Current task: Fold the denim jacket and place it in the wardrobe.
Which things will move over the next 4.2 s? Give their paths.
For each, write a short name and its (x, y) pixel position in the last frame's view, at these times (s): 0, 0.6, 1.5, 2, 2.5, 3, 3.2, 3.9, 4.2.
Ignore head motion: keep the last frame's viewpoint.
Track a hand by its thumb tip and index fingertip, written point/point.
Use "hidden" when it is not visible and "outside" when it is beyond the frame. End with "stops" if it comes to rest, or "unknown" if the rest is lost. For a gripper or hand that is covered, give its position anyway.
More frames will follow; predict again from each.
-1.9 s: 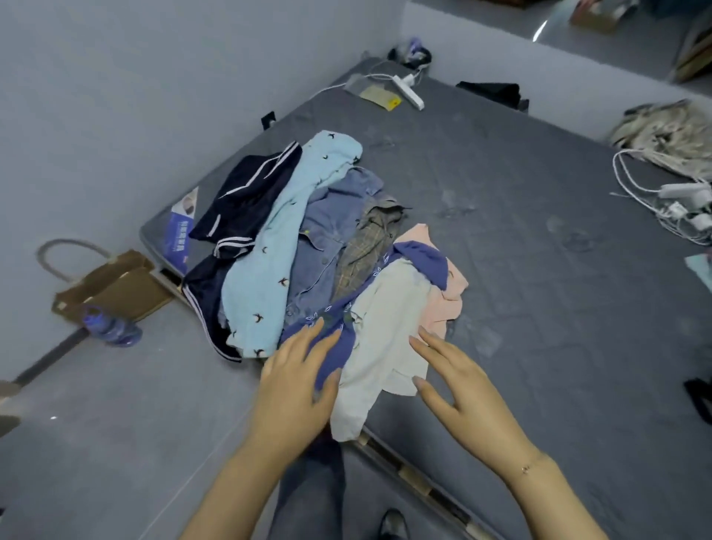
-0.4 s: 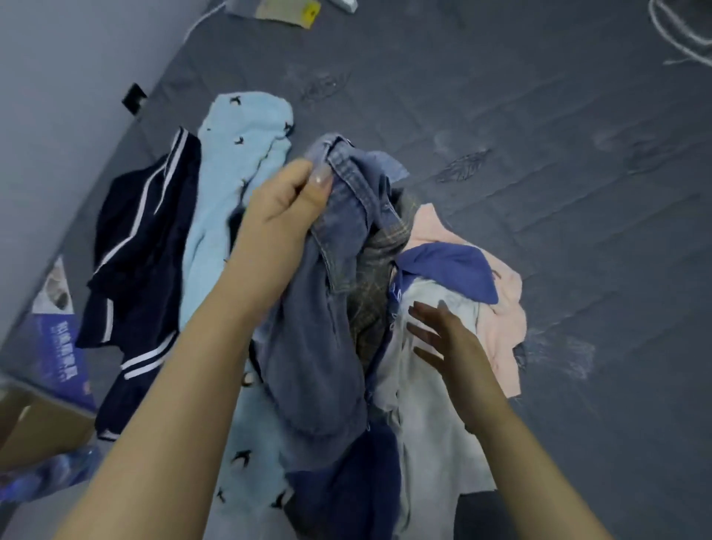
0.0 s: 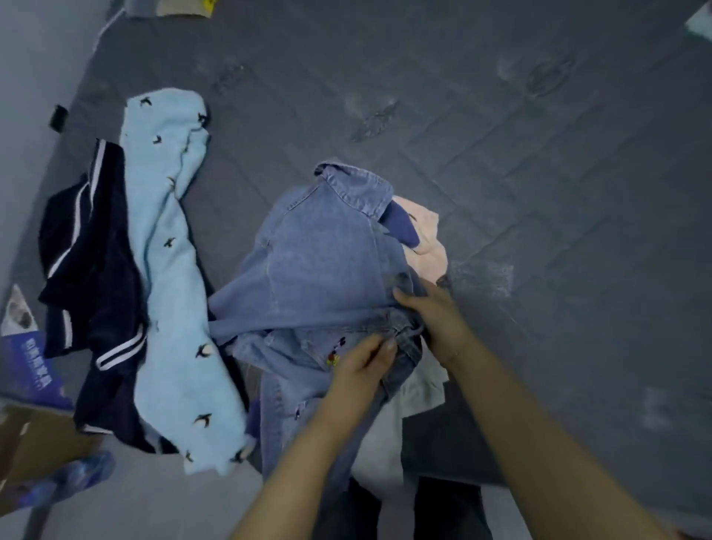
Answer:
blue denim jacket: (320, 289) (433, 391) (404, 401) (392, 397) (535, 387) hidden hidden hidden hidden
left hand: (390, 345)/(397, 366) (429, 302)/(412, 278) (329, 357)/(328, 376) (308, 333)/(319, 340) (366, 102)/(402, 122) unknown
right hand: (391, 290)/(387, 279) (517, 438)/(514, 426) (497, 371)/(488, 354) (441, 328)/(431, 328) outside unknown

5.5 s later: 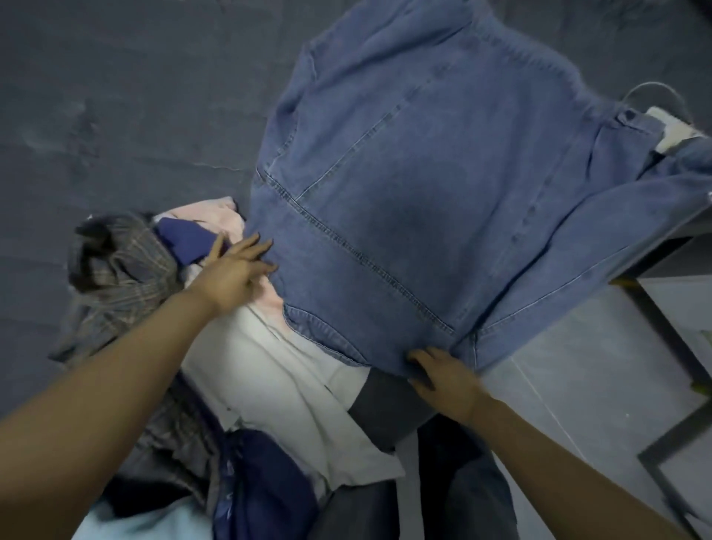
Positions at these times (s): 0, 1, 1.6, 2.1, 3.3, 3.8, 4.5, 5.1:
blue denim jacket: (451, 178) (454, 204) (449, 214) (447, 203) (469, 210) (474, 165) (426, 162) (412, 163)
left hand: (250, 280)/(276, 261) (448, 360)/(426, 362) (410, 375)/(419, 378) (440, 365)/(429, 367) (487, 397)/(499, 407) (421, 332)/(414, 321) (438, 285)/(394, 294) (483, 198)/(460, 179)
right hand: (410, 374)/(406, 352) (609, 349)/(591, 341) (571, 269)/(557, 269) (627, 155)/(586, 175) (658, 152)/(637, 172) (645, 50)/(638, 52) (569, 143)/(550, 134) (538, 144)/(513, 123)

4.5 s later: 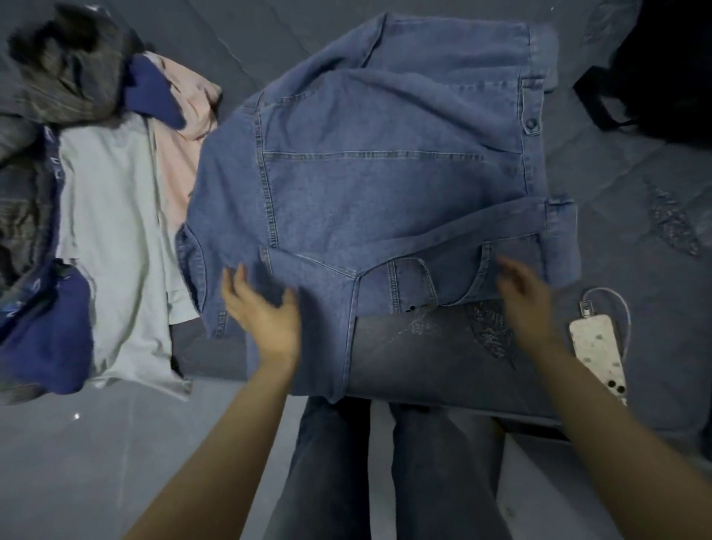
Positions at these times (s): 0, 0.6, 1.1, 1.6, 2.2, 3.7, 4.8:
blue denim jacket: (373, 195) (382, 189) (373, 196) (347, 206) (339, 209) (364, 184) (376, 193)
left hand: (292, 292)/(255, 269) (409, 264)/(407, 234) (221, 310)/(197, 311) (221, 334)/(217, 340) (251, 342)/(255, 355) (265, 239)/(280, 230) (275, 336)/(287, 337)
right hand: (498, 281)/(495, 262) (488, 262)/(491, 230) (357, 319)/(346, 303) (299, 321)/(290, 303) (341, 327)/(339, 341) (542, 256)/(523, 246) (527, 281)/(510, 286)

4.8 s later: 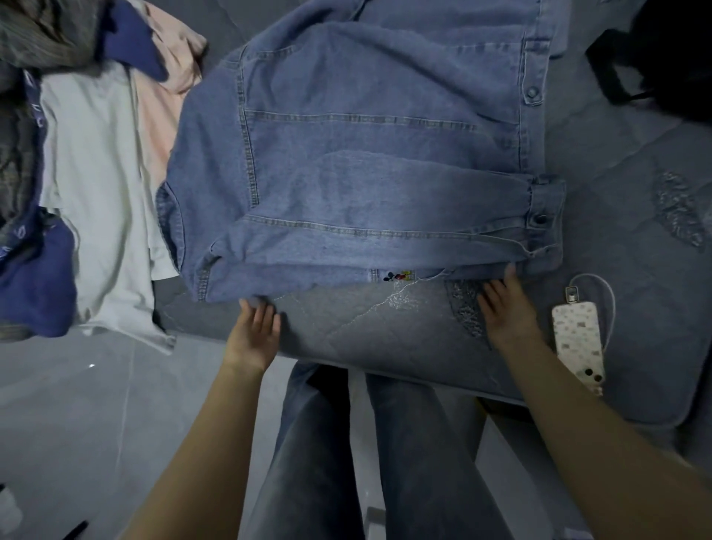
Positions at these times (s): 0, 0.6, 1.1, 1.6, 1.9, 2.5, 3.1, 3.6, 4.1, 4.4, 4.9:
blue denim jacket: (362, 161) (354, 196) (345, 207) (343, 208) (352, 202) (363, 193) (376, 182) (376, 175) (376, 180) (373, 184) (352, 213)
left hand: (250, 300)/(265, 303) (176, 295)/(189, 285) (176, 303)/(180, 297) (224, 278)/(224, 255) (301, 244)/(285, 225) (322, 195)/(332, 166) (382, 91)/(374, 84) (400, 81)/(379, 99) (398, 78)/(379, 80) (384, 119)/(379, 122) (364, 248)/(377, 235)
right hand: (507, 262)/(494, 268) (513, 298)/(508, 289) (477, 319)/(470, 319) (459, 322)/(460, 311) (475, 277)/(492, 246) (507, 196)/(524, 186) (566, 103)/(561, 118) (542, 99)/(554, 105) (509, 119)/(524, 98) (553, 155)/(548, 155) (477, 285)/(482, 274)

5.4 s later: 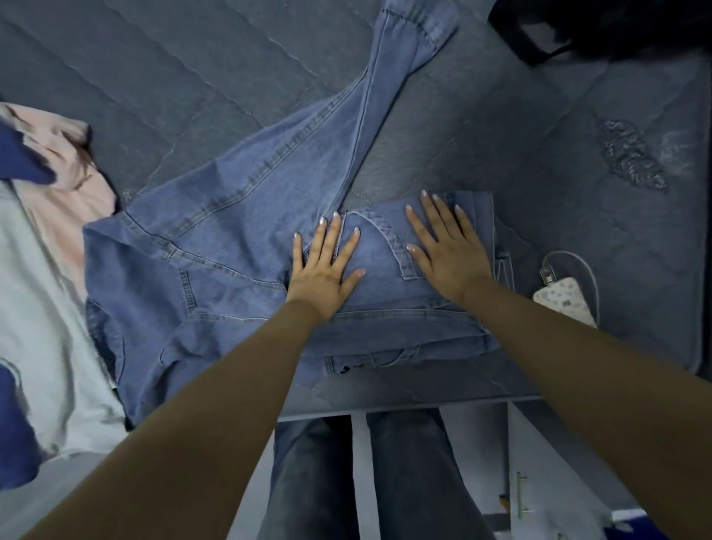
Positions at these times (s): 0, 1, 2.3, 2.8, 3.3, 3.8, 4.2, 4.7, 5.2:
blue denim jacket: (295, 278) (240, 302) (274, 301) (284, 323) (286, 323) (288, 308) (295, 301) stops
left hand: (361, 267)/(353, 226) (119, 284)/(96, 293) (217, 291)/(209, 269) (191, 358)/(200, 331) (194, 333)/(177, 329) (213, 296)/(217, 260) (294, 330)/(287, 276) (240, 336)/(212, 336) (233, 298)/(223, 308)
right hand: (412, 244)/(411, 206) (318, 240)/(306, 245) (321, 226)/(352, 188) (398, 331)/(395, 328) (460, 284)/(456, 274) (469, 295)/(494, 294) (414, 275)/(416, 231) (432, 319)/(447, 312) (447, 254)/(465, 273)

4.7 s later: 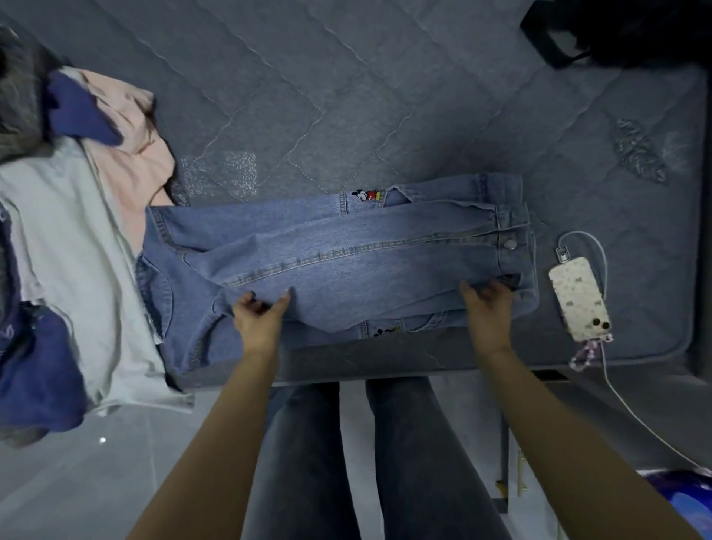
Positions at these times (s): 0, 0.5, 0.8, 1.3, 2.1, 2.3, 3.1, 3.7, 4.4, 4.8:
blue denim jacket: (339, 267) (340, 266) (345, 267) (342, 275) (339, 267) (337, 266) (428, 270) (391, 274) (243, 278) (242, 277)
left hand: (287, 295)/(257, 296) (280, 260)/(267, 272) (279, 264)/(262, 283) (260, 282)/(255, 291) (364, 248)/(365, 235) (406, 239)/(399, 202) (527, 202)/(503, 177) (496, 203)/(485, 190) (140, 241)/(180, 243) (160, 217)/(175, 197)
right hand: (465, 284)/(475, 280) (479, 227)/(490, 249) (495, 224)/(507, 227) (503, 251)/(506, 276) (464, 253)/(469, 245) (447, 221)/(461, 188) (514, 313)/(503, 317) (519, 302)/(539, 297) (197, 381)/(194, 328) (203, 372)/(184, 318)

